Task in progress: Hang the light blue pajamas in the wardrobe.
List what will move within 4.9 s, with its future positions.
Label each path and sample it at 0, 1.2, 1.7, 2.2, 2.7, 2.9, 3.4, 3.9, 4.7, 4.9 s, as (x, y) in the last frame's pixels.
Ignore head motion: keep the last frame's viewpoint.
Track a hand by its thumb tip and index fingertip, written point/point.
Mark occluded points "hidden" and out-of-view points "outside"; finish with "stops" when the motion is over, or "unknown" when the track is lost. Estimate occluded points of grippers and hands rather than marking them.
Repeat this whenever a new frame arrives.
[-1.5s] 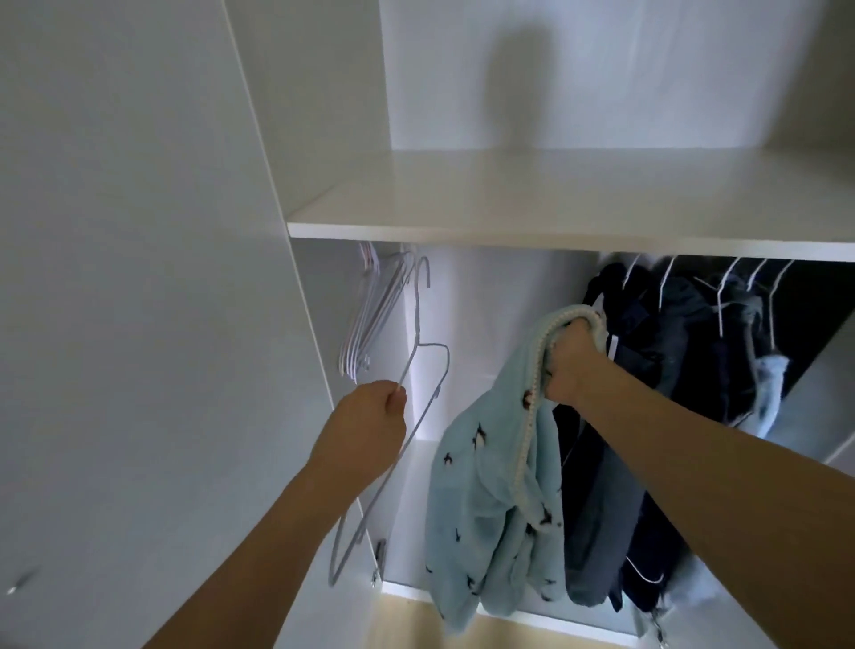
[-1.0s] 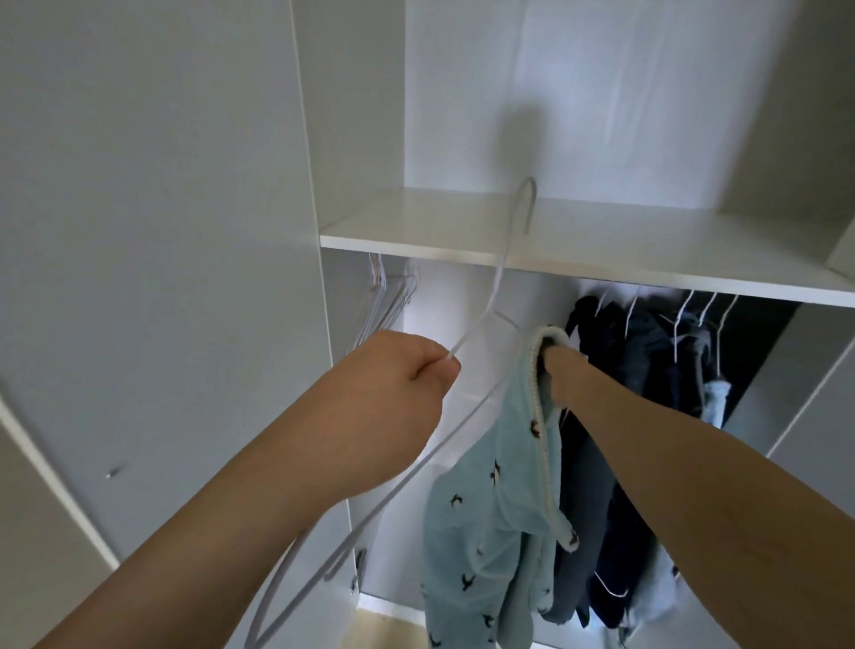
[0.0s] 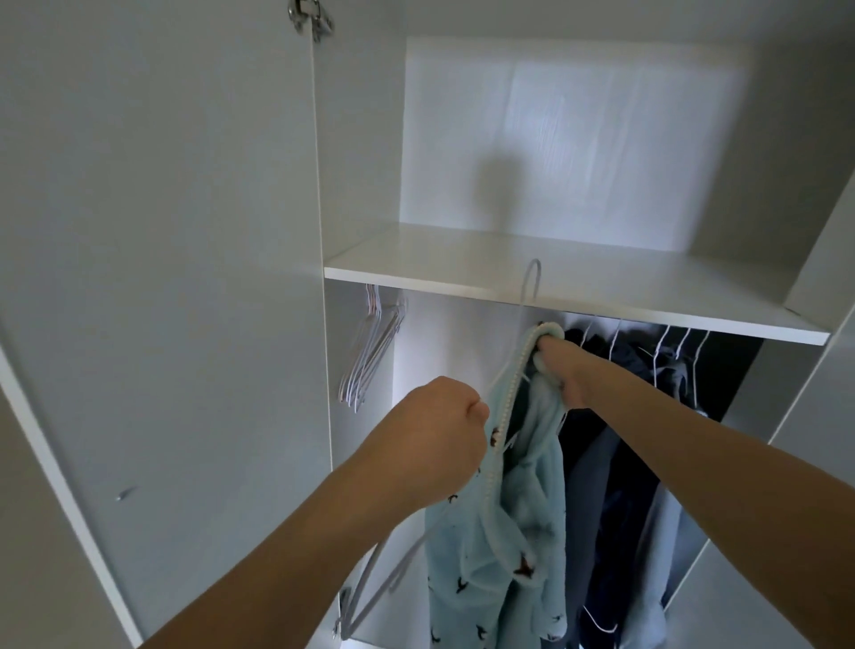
light blue penguin-print pajama top: (508, 508) (539, 487) (603, 554) (565, 544) (599, 552) (602, 553) (619, 560) (581, 547) (596, 550) (591, 535)
white wire hanger: (518, 351) (548, 294) (649, 374) (662, 402) (687, 399) (686, 402) (678, 397) (646, 407) (628, 391) (650, 362)
left hand: (477, 397)/(457, 436) (451, 429)/(427, 443) (454, 366)/(471, 370) (444, 359)/(445, 359) (464, 377)/(458, 377) (473, 364)/(469, 365) (472, 345)/(465, 360) (451, 337)/(443, 343) (589, 351)/(591, 364) (621, 368)/(626, 377)
right hand: (530, 348)/(522, 367) (546, 290)/(541, 320) (664, 372)/(663, 406) (654, 406)/(671, 447) (693, 405)/(694, 438) (683, 408)/(694, 442) (687, 405)/(701, 425) (621, 401)/(626, 408) (619, 380)/(618, 400) (624, 357)/(618, 371)

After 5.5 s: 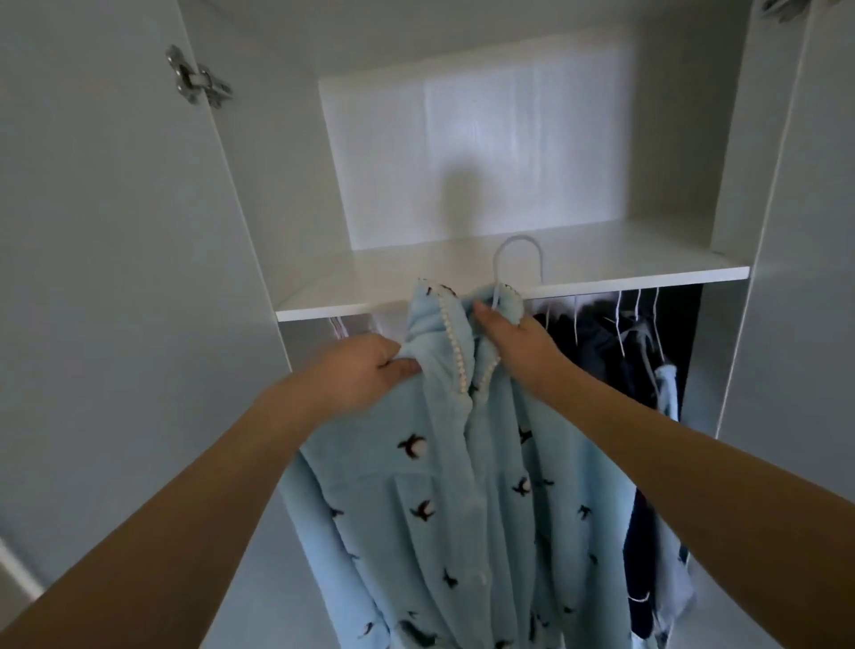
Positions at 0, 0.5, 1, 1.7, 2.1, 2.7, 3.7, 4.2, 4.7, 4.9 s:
light blue penguin-print pajama top: (461, 488) (417, 526) (444, 470) (509, 403) (534, 416) (532, 437) (531, 437) (531, 437) hidden hidden
white wire hanger: (494, 305) (412, 380) (442, 359) (514, 306) (527, 318) (532, 317) (536, 329) hidden hidden hidden
left hand: (416, 359)/(385, 385) (371, 422)/(356, 456) (427, 399)/(432, 416) (512, 344)/(517, 348) (533, 359)/(533, 359) (544, 353)/(538, 354) outside/(738, 636) unknown
right hand: (468, 299)/(463, 326) (419, 400)/(429, 404) (452, 368)/(448, 375) (524, 299)/(513, 309) (541, 307)/(532, 316) (581, 327)/(577, 325) outside unknown

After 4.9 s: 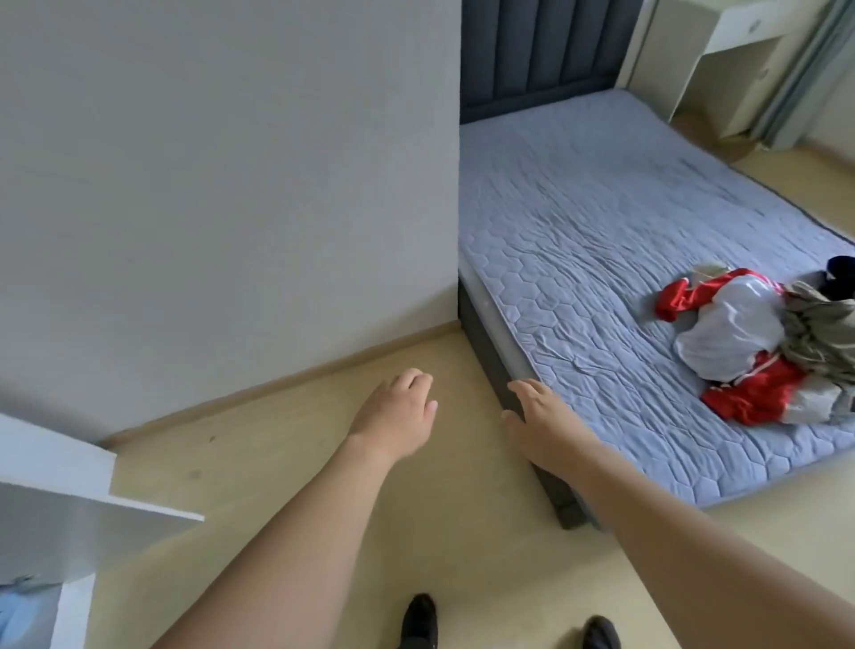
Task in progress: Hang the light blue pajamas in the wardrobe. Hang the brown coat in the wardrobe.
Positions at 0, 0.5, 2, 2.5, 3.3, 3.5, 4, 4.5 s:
brown zip coat: (822, 335) (822, 335) (822, 335) (854, 343) outside outside outside outside
left hand: (433, 396)/(427, 373) (716, 370)/(697, 344) outside outside outside outside outside unknown
right hand: (511, 407)/(515, 394) (796, 381)/(778, 361) outside outside outside outside outside outside

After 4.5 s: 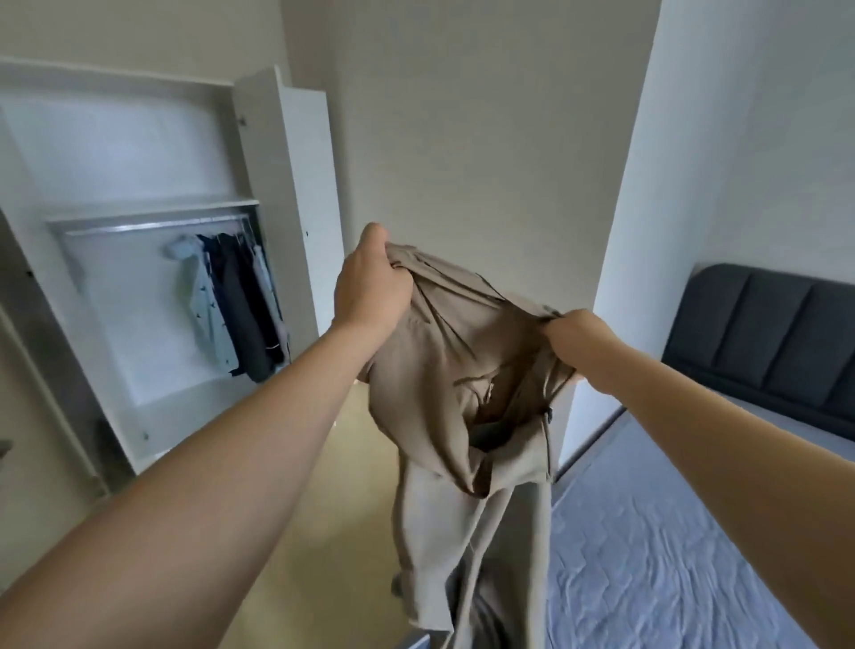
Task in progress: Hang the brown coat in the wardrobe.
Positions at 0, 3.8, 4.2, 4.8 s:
brown zip coat: (468, 428) (143, 267) (151, 272) (181, 280)
white wire hanger: hidden hidden (90, 246) (126, 237)
left hand: (377, 269)/(383, 254) (82, 257)/(74, 258) (92, 254)/(89, 255) (117, 236)/(118, 244)
right hand: (553, 336)/(551, 347) (143, 225)/(137, 228) (146, 226)/(146, 233) (178, 239)/(170, 236)

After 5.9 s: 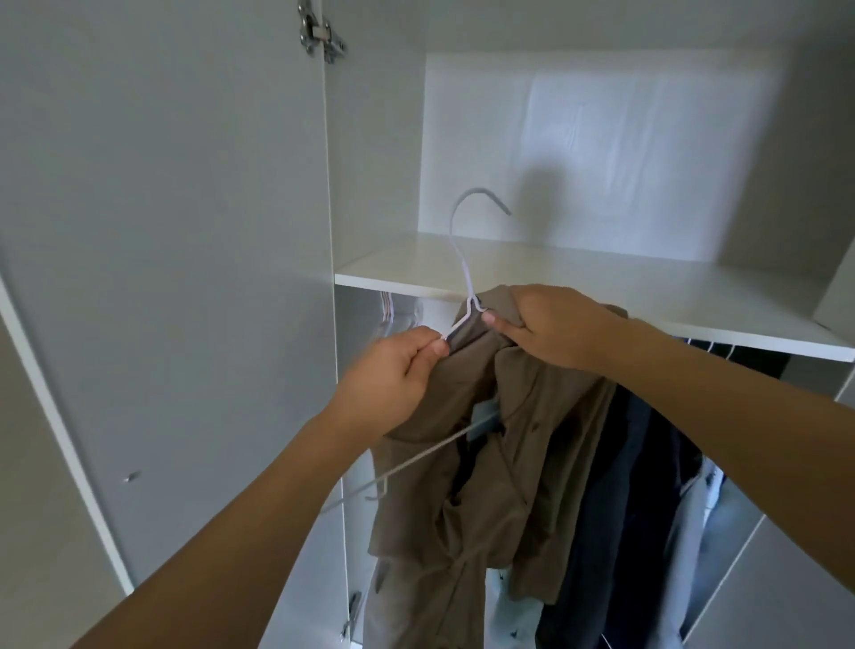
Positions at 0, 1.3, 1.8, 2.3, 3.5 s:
brown zip coat: (481, 475) (601, 548) (617, 567) (651, 562) (540, 551)
white wire hanger: (468, 328) (704, 393) (709, 448) (708, 421) (589, 384)
left hand: (439, 337)/(446, 348) (437, 323)/(444, 324) (436, 323)/(449, 326) (454, 304)/(456, 302) (451, 409)/(448, 418)
right hand: (481, 310)/(500, 317) (703, 419)/(712, 443) (664, 428)/(701, 480) (664, 417)/(710, 453) (547, 382)/(577, 413)

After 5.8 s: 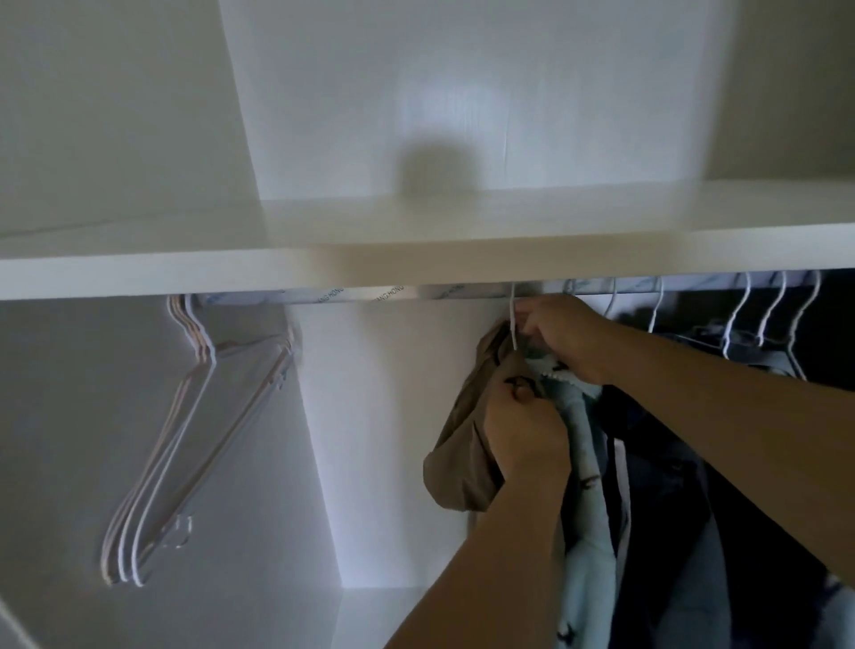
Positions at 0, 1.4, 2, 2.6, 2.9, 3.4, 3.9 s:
brown zip coat: (478, 448) (531, 559) (531, 559) (531, 559) hidden hidden hidden
white wire hanger: (514, 341) (548, 374) (548, 374) hidden hidden hidden hidden
left hand: (514, 394)/(539, 399) outside unknown

